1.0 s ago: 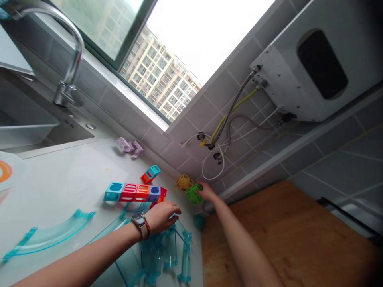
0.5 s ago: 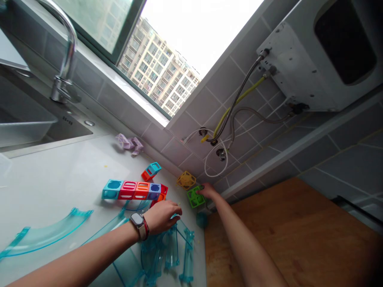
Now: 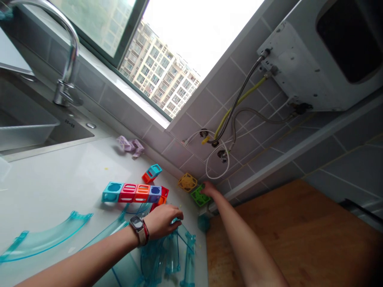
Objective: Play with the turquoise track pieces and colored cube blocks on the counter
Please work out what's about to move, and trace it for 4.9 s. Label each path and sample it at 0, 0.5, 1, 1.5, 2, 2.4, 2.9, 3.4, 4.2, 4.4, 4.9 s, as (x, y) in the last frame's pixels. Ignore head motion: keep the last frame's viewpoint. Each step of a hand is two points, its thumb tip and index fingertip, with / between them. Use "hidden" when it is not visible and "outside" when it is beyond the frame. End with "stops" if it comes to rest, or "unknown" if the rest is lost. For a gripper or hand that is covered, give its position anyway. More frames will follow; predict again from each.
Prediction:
green cube block: (200, 195) (196, 189) (198, 190) (198, 189) stops
purple cube block: (155, 193) (155, 193) (155, 193) (155, 193) (155, 193) (155, 193) (160, 192) (164, 191) (195, 191) (193, 180) (201, 196)
left hand: (181, 223)/(182, 223) (180, 224)/(182, 223) (180, 225)/(181, 223) (179, 224)/(182, 222) (175, 223)/(182, 222) (179, 224)/(184, 215) (178, 224)/(182, 210) (179, 226)/(183, 219) (181, 225)/(181, 222) stops
right hand: (199, 184)/(200, 181) (196, 185)/(197, 182) (201, 188)/(203, 185) (202, 188)/(204, 186) (198, 186)/(203, 182) (158, 190)/(158, 179) (155, 194)/(145, 190) (163, 194)/(161, 189) (205, 195)/(198, 176) (199, 183)/(196, 180) (200, 197)/(202, 193)

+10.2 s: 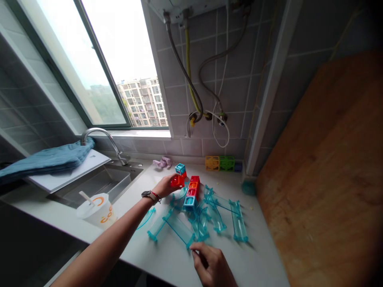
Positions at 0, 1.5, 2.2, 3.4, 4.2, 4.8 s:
orange cube block: hidden (174, 249) (166, 239) (185, 250) (199, 251) (209, 234)
red and turquoise cube pair: hidden (202, 261) (219, 246) (222, 247) (221, 251) (221, 251)
right hand: (195, 256)/(189, 253) (195, 276)/(196, 245) (219, 259)/(213, 240) (221, 251)/(216, 232) (205, 253)/(207, 252) (213, 245)/(206, 228)

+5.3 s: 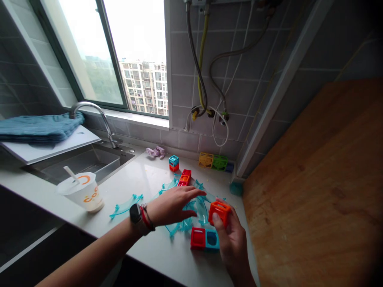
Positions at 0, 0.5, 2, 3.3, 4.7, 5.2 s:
orange cube block: (220, 214) (218, 213) (177, 219) (182, 209) (178, 211) (188, 210)
red cube block: (187, 174) (187, 174) (206, 182) stops
left hand: (198, 215)/(209, 195) (188, 178)/(184, 174) (200, 183)/(202, 180) (201, 182)/(203, 181) (198, 183)/(198, 179) (198, 181)/(199, 177)
right hand: (217, 215)/(215, 204) (217, 217)/(212, 209) (177, 228)/(178, 229) (181, 215)/(178, 213) (179, 219)/(177, 219) (187, 215)/(184, 214)

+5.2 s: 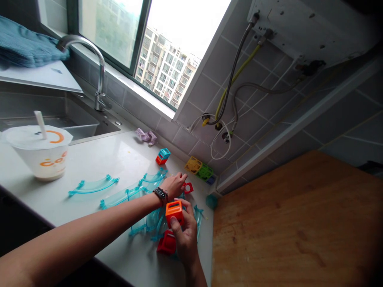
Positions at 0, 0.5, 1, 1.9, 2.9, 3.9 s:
orange cube block: (174, 214) (174, 216) (182, 220) (187, 220) (198, 219) (185, 233)
orange cube block: hidden (185, 174) (187, 176) (180, 182) (157, 216) (165, 230)
left hand: (183, 184)/(185, 180) (186, 179)/(191, 173) (189, 183)/(198, 181) (178, 186)/(190, 185) (162, 226)/(164, 209) (170, 246)/(175, 219)
right hand: (173, 218)/(168, 216) (173, 222)/(168, 219) (180, 225)/(175, 218) (187, 224)/(183, 217) (202, 221)/(203, 214) (181, 249)/(187, 222)

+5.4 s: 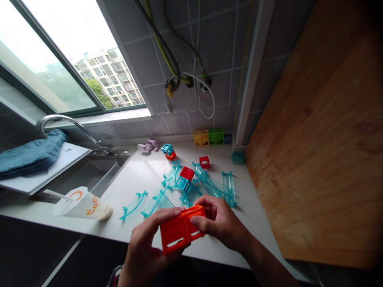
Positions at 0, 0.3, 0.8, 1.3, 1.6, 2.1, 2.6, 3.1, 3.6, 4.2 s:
orange cube block: (195, 223) (191, 224) (197, 214) (207, 205) (206, 206) (218, 192) (214, 192) (215, 200) (219, 188) (214, 192)
orange cube block: (174, 234) (170, 234) (175, 219) (186, 209) (184, 211) (201, 196) (193, 189) (192, 194) (200, 183) (202, 183)
turquoise and orange cube pair: (169, 151) (169, 151) (169, 151) (168, 152) (163, 153) (151, 196) (159, 204) (144, 208) (153, 194) (160, 192)
left hand: (182, 238)/(180, 214) (181, 243)/(178, 217) (163, 235)/(170, 194) (174, 155)/(164, 148) (164, 148)/(161, 148) (141, 201)/(144, 194) (155, 215)/(159, 194) (140, 219)/(146, 203) (149, 199)/(151, 193) (158, 198)/(153, 190)
right hand: (191, 220)/(195, 213) (188, 226)/(192, 214) (192, 240)/(192, 209) (201, 209)/(203, 195) (200, 213)/(201, 196) (217, 188)/(210, 184) (206, 201)/(210, 181) (205, 209)/(211, 185) (218, 185)/(213, 181) (218, 184)/(211, 182)

